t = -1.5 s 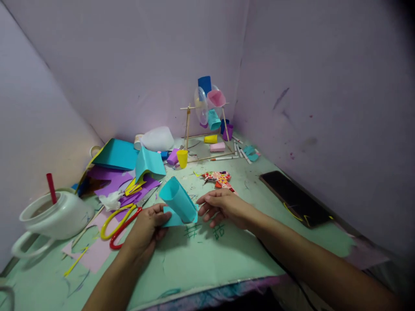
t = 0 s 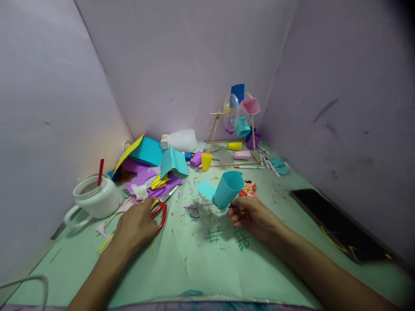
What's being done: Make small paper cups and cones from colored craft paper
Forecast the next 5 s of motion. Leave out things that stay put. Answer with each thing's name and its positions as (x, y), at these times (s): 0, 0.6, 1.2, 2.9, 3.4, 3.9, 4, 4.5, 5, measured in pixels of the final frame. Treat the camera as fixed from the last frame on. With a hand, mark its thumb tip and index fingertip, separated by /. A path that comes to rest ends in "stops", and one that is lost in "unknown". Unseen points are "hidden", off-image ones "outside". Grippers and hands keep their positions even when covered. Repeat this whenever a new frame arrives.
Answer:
teal paper cup: (227, 190) (237, 186) (258, 196) (239, 218) (249, 229) (235, 238) (240, 240) (240, 246) (241, 232)
scissors with red and yellow handles: (161, 206) (158, 216) (208, 229) (192, 240) (187, 240) (186, 242) (185, 243) (181, 249) hidden
left hand: (151, 220)/(155, 205) (172, 217)/(175, 204) (209, 252)/(214, 241) (194, 251)/(194, 236) (184, 251)/(195, 229) (188, 247)/(199, 242) (186, 250)/(198, 239) (181, 256)/(190, 250) unknown
right hand: (230, 203)/(229, 209) (232, 196)/(233, 201) (237, 199)/(236, 199) (231, 205)/(232, 214) (231, 207)/(231, 215) (231, 209)/(234, 223) (232, 210)/(235, 224) (232, 213)/(234, 227) (231, 213)/(234, 223)

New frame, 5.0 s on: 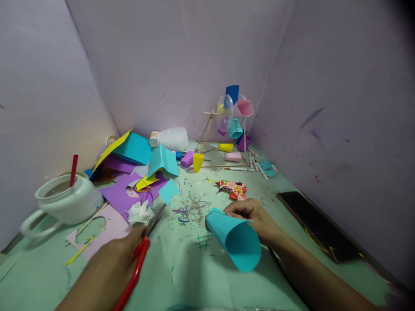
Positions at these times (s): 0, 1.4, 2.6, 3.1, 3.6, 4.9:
teal paper cup: (233, 238) (190, 215) (199, 224) (203, 219) (199, 232) (194, 229)
right hand: (223, 217)/(226, 227) (208, 217)/(212, 229) (224, 210)/(220, 196) (220, 213)/(220, 194) (209, 206)/(205, 220) (211, 215)/(196, 204)

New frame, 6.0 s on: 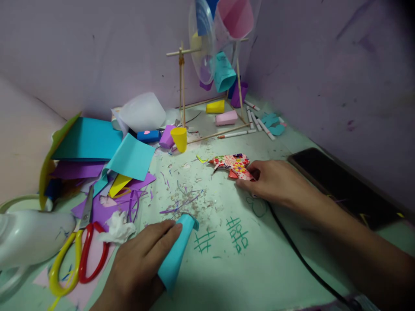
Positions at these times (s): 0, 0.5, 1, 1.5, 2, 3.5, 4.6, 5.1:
teal paper cup: (176, 251) (177, 251) (178, 251) (178, 251) (178, 251) (178, 251) (179, 249) (185, 244)
floral patterned glue gun: (235, 166) (244, 166) (222, 195) (222, 199) (223, 201) (222, 201) (228, 194) (239, 167)
left hand: (161, 249)/(180, 229) (162, 250)/(180, 230) (163, 248)/(180, 230) (163, 249)/(182, 229) (162, 249)/(182, 230) (164, 250)/(183, 229) (166, 251)/(183, 229) (165, 242)/(194, 231)
right hand: (236, 179)/(249, 182) (249, 181)/(247, 178) (230, 216)/(211, 195) (232, 217)/(214, 201) (234, 219)/(217, 205) (233, 219)/(224, 212) (236, 210)/(226, 202) (241, 177)/(247, 184)

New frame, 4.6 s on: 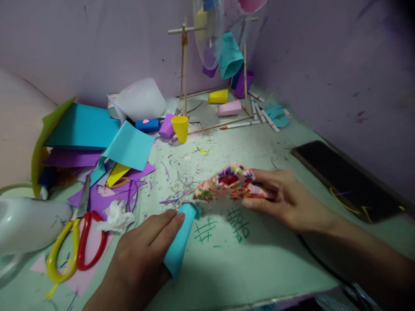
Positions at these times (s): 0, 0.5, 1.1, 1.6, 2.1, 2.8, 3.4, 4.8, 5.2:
teal paper cup: (180, 238) (186, 233) (206, 237) (198, 238) (195, 256) (187, 224) (187, 222) (187, 262) (179, 281)
floral patterned glue gun: (231, 184) (242, 158) (240, 158) (247, 164) (246, 169) stops
left hand: (166, 239)/(183, 219) (166, 230)/(196, 220) (206, 227)/(208, 247) (192, 226)/(205, 221) (145, 204)/(148, 193) (184, 258)/(187, 213) (196, 230)/(192, 210) (184, 238)/(180, 208) (176, 254)/(190, 257)
right hand: (239, 199)/(229, 192) (244, 168)/(250, 175) (249, 167)/(257, 174) (264, 151)/(264, 152) (216, 279)/(216, 181) (177, 227)/(178, 197) (178, 237)/(178, 203) (199, 245)/(176, 207) (188, 255)/(170, 219)

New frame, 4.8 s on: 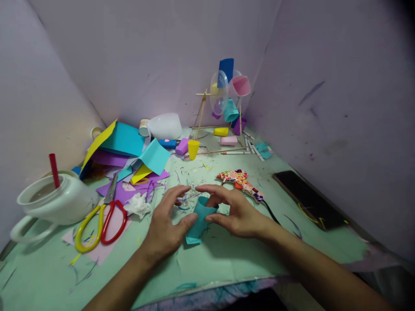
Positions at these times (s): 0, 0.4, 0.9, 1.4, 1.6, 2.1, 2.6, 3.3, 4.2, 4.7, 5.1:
teal paper cup: (200, 219) (197, 223) (197, 226) (198, 225) (198, 226) (201, 208) (201, 208) (200, 202) (201, 207) (194, 204) (184, 202)
left hand: (195, 214)/(194, 194) (193, 216)/(203, 214) (190, 214)/(197, 223) (191, 214)/(198, 224) (191, 215)/(199, 223) (190, 210)/(188, 193) (203, 224)/(206, 209) (208, 215)/(204, 203) (198, 211)/(192, 202) (192, 206)/(185, 195) (194, 204)/(187, 201)
right hand: (205, 220)/(195, 190) (197, 224)/(190, 196) (198, 226)/(197, 216) (200, 227)/(201, 223) (200, 225)/(201, 223) (206, 206)/(211, 206) (207, 213)/(212, 212) (199, 218)/(196, 191) (200, 220)/(197, 205) (199, 223)/(190, 199) (200, 206)/(198, 184)

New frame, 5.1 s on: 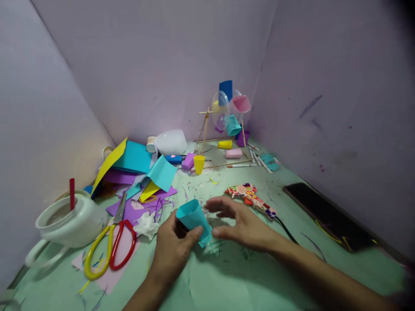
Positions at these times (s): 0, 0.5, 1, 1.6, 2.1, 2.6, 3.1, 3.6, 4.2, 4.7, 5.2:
teal paper cup: (194, 222) (177, 212) (194, 224) (214, 239) (213, 235) (215, 239) (214, 238) (197, 204) (183, 176) (186, 173) (186, 173)
yellow paper cup with pink heart: (199, 164) (198, 160) (223, 205) (239, 238) (234, 235) (235, 236) (235, 236) (236, 236) (216, 201) (209, 207) (210, 209)
left hand: (204, 224)/(197, 220) (187, 214)/(181, 212) unknown
right hand: (210, 226)/(207, 201) (189, 166)/(199, 154) (216, 208)/(218, 186) (234, 255)/(228, 220) (232, 257)/(228, 230) (242, 257)/(234, 219) (240, 255)/(229, 229) (240, 261)/(231, 218) (224, 204)/(212, 194) (209, 214)/(206, 197) (226, 197)/(220, 189)

